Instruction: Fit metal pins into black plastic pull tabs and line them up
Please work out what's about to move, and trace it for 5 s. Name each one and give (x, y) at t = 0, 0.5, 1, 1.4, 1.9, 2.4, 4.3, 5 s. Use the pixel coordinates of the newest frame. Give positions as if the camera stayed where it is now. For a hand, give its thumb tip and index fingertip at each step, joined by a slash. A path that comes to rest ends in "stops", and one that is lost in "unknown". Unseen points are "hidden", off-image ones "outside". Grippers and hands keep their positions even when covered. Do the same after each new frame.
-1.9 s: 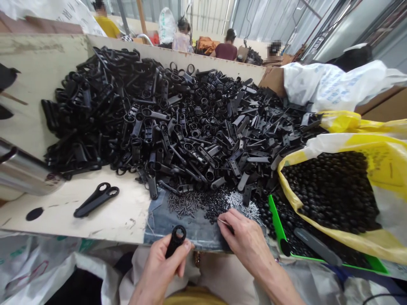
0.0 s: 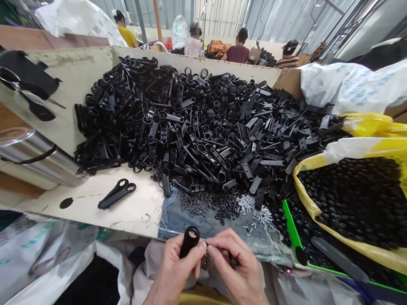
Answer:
black plastic pull tab with ring end: (189, 242) (196, 246) (200, 245) (201, 239) (196, 234) (196, 235) (201, 231) (196, 234)
thin metal pick tool: (229, 235) (222, 238) (215, 241) (212, 241) (209, 240) (206, 239) (246, 174) hidden
left hand: (210, 239)/(203, 257) (213, 240)/(209, 253) (209, 257)/(210, 238) (201, 247)/(203, 238) (203, 237)/(203, 232) (201, 236)/(200, 228) (213, 224)/(209, 218) (203, 226)/(204, 218)
right hand: (211, 247)/(207, 247) (215, 245)/(213, 247) (213, 241)/(208, 239) (212, 238)/(209, 251) (213, 254)/(206, 232) (219, 245)/(204, 241) (249, 184)/(250, 182) (259, 172)/(257, 176)

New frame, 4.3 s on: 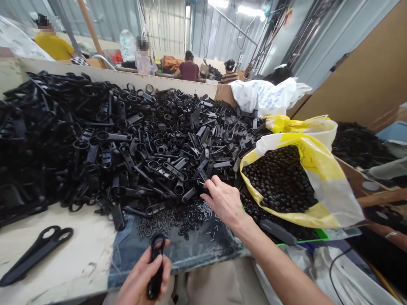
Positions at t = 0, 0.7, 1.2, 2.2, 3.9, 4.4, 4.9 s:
black plastic pull tab with ring end: (156, 264) (152, 268) (164, 264) (178, 255) (55, 256) (45, 260) (41, 264)
flat black plastic cover strip: hidden (205, 178) (178, 267) (181, 261) hidden hidden hidden
thin metal pick tool: (202, 183) hidden hidden hidden hidden (102, 231) hidden
left hand: (166, 251)/(169, 242) (157, 257)/(162, 245) (171, 252)/(171, 235) (175, 253)/(183, 237) (58, 252)/(67, 238) (50, 256)/(47, 237) unknown
right hand: (205, 192)/(206, 190) (209, 179)/(210, 183) (173, 246)/(174, 251) (192, 283)/(184, 269) unknown

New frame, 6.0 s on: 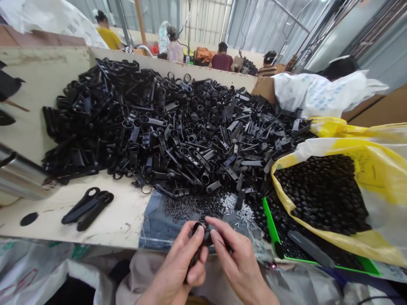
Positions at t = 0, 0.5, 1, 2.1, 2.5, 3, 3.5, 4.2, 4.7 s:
black plastic pull tab with ring end: (196, 250) (198, 267) (200, 259) (209, 274) (201, 274) (200, 270) (186, 260) (181, 227) (190, 241)
thin metal pick tool: hidden hidden hidden (243, 257) (237, 253) (234, 262) (222, 244) (209, 225) (235, 241)
left hand: (205, 225)/(203, 232) (206, 235)/(212, 238) (206, 277)/(214, 246) (202, 287)/(218, 262) (211, 287)/(209, 259) (213, 272)/(202, 256) (195, 261)/(192, 251) (180, 227)/(182, 228) (210, 240)/(200, 249)
right hand: (212, 236)/(204, 224) (222, 246)/(212, 239) (217, 253)/(208, 252) (220, 268)/(216, 255) (215, 252)/(207, 250) (213, 264)/(204, 250) (221, 251)/(215, 241) (212, 224)/(209, 232) (213, 241)/(207, 245)

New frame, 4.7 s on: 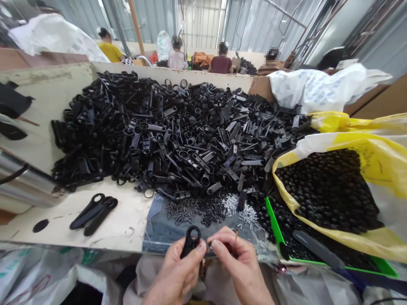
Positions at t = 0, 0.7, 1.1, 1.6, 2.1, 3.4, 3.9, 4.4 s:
black plastic pull tab with ring end: (190, 242) (192, 246) (194, 245) (193, 263) (195, 252) (187, 245) (188, 243) hidden
left hand: (209, 241)/(201, 251) (211, 244)/(203, 255) (208, 243)/(197, 260) (202, 264)/(206, 264) (198, 264)/(199, 239) (195, 245)/(195, 232) (194, 242)/(193, 231) unknown
right hand: (213, 242)/(208, 246) (213, 249)/(212, 255) (214, 254)/(210, 251) (208, 256)/(203, 252) (204, 254)/(201, 261) (210, 255)/(195, 246) (210, 260)/(196, 245) (235, 251)/(225, 241)

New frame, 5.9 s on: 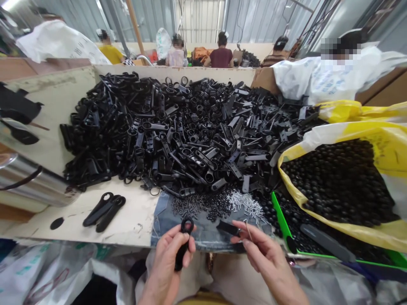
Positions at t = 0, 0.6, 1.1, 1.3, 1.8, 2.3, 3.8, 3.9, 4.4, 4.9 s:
black plastic pull tab with ring end: (182, 242) (202, 235) (204, 235) (204, 235) (212, 239) (230, 248) (100, 220) (112, 216) (114, 210) (119, 211)
black plastic pull tab with ring end: (173, 192) (173, 192) (173, 192) (173, 192) (173, 192) (173, 192) hidden hidden (174, 192) (214, 201)
flat black plastic cover strip: (229, 229) (220, 240) (207, 241) (207, 241) hidden hidden hidden hidden hidden hidden
left hand: (193, 230)/(195, 229) (200, 237)/(202, 220) (202, 238)/(206, 224) (205, 233)/(208, 224) (215, 240)/(207, 215) (228, 254)/(226, 225) (104, 219)/(102, 214) (120, 214)/(117, 217) (116, 206)/(113, 199) (199, 216)/(207, 212)
right hand: (243, 235)/(233, 222) (234, 254)/(224, 245) (220, 256)/(209, 248) (218, 256)/(208, 247) (223, 247)/(221, 237) (232, 248)/(244, 260) (229, 199)/(229, 195) (222, 200)/(218, 200) (181, 199)/(180, 193) (226, 209)/(227, 200)

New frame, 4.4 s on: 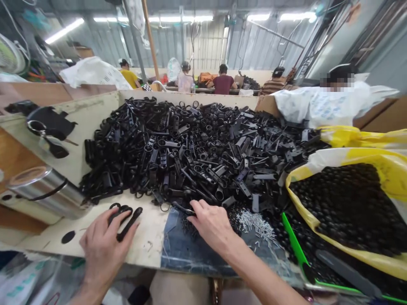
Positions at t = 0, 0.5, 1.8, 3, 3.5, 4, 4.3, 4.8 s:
black plastic pull tab with ring end: (184, 208) (225, 220) (214, 280) (223, 277) (216, 265) (210, 275) (211, 278) (209, 289)
thin metal pick tool: hidden hidden hidden hidden hidden (233, 252) (236, 266) hidden
left hand: (131, 220)/(128, 213) (214, 234)/(219, 231) (219, 266)/(224, 256) unknown
right hand: (193, 216)/(191, 210) (240, 229)/(239, 219) (232, 273)/(218, 255) (244, 293)/(230, 288) (220, 259)/(216, 251) (219, 257)/(210, 253) (220, 274)/(211, 257) (219, 280)/(207, 265)

